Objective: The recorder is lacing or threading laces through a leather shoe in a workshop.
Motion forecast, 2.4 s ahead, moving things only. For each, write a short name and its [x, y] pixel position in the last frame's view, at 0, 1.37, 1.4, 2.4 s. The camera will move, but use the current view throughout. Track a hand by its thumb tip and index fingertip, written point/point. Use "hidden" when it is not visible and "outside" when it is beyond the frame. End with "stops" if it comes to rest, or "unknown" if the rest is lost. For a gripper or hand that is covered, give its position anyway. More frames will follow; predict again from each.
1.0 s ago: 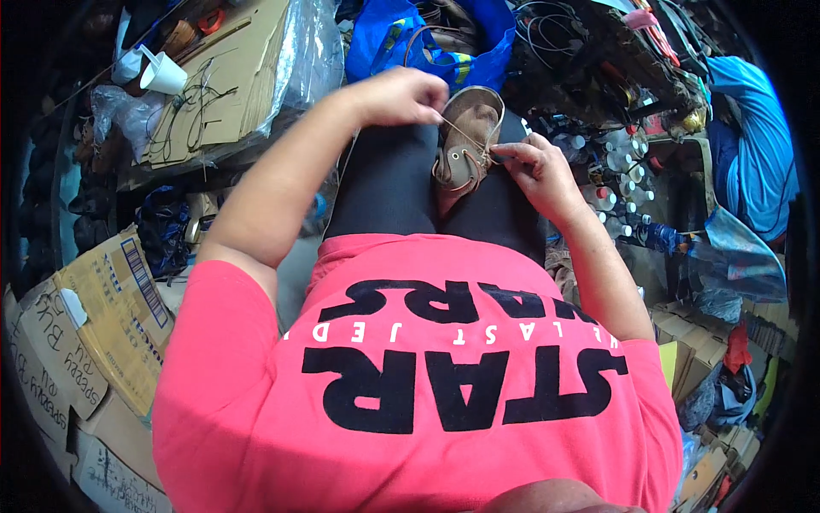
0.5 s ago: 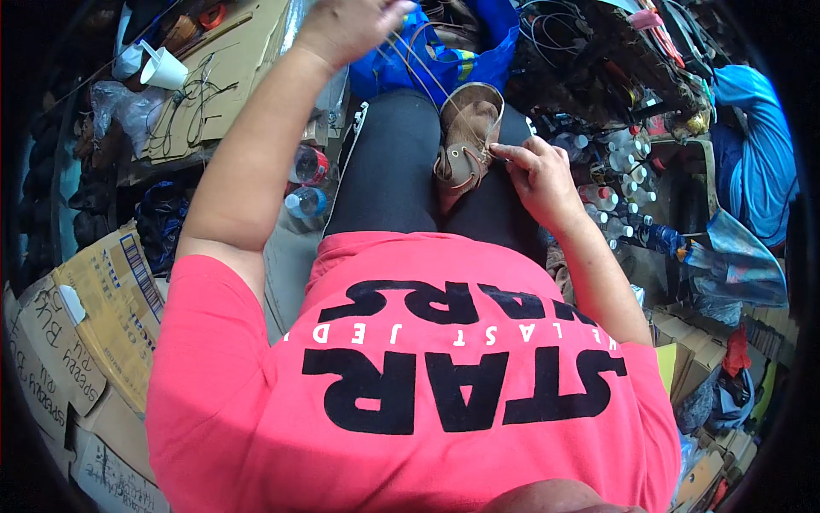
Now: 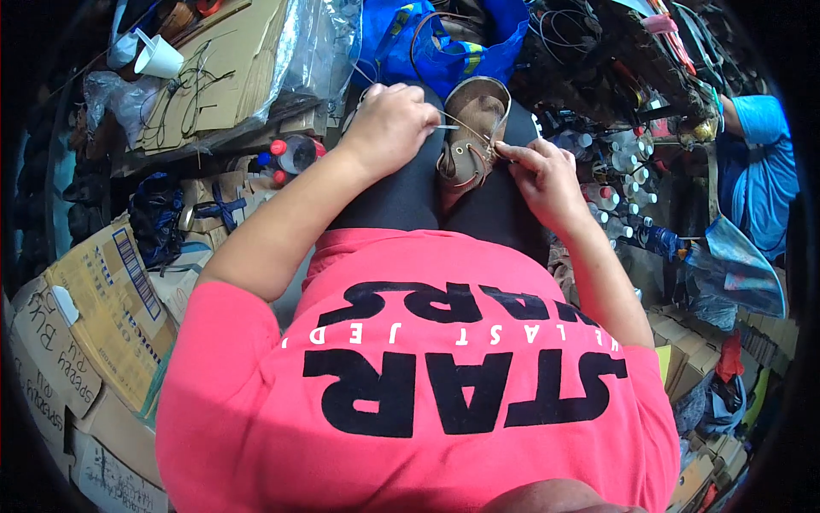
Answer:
tan thread with needle: [461, 124] [492, 141] stops
left hand: [428, 127]/[441, 121] [465, 131]/[486, 134] [460, 130]/[482, 132] [462, 137]/[459, 130]
right hand: [519, 168]/[503, 151] [518, 156]/[502, 141] [518, 159]/[503, 142] [517, 153]/[524, 151]

